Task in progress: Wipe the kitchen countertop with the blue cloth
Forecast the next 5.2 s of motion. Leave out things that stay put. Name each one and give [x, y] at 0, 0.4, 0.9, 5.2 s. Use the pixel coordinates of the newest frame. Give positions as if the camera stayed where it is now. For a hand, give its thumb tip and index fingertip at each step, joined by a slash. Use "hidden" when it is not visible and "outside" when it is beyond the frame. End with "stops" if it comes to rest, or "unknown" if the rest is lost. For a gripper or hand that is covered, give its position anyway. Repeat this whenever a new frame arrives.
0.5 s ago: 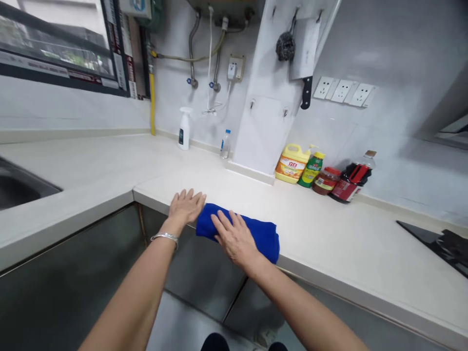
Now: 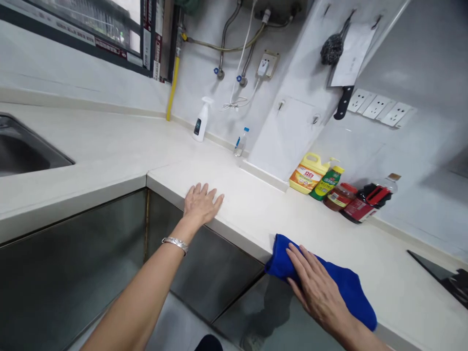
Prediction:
blue cloth: [322, 283] [256, 241] [204, 207] hidden
left hand: [222, 197]/[215, 192] [114, 186]/[110, 162] unknown
right hand: [290, 275]/[288, 251] [228, 237]/[228, 216] [177, 205]/[179, 187] unknown

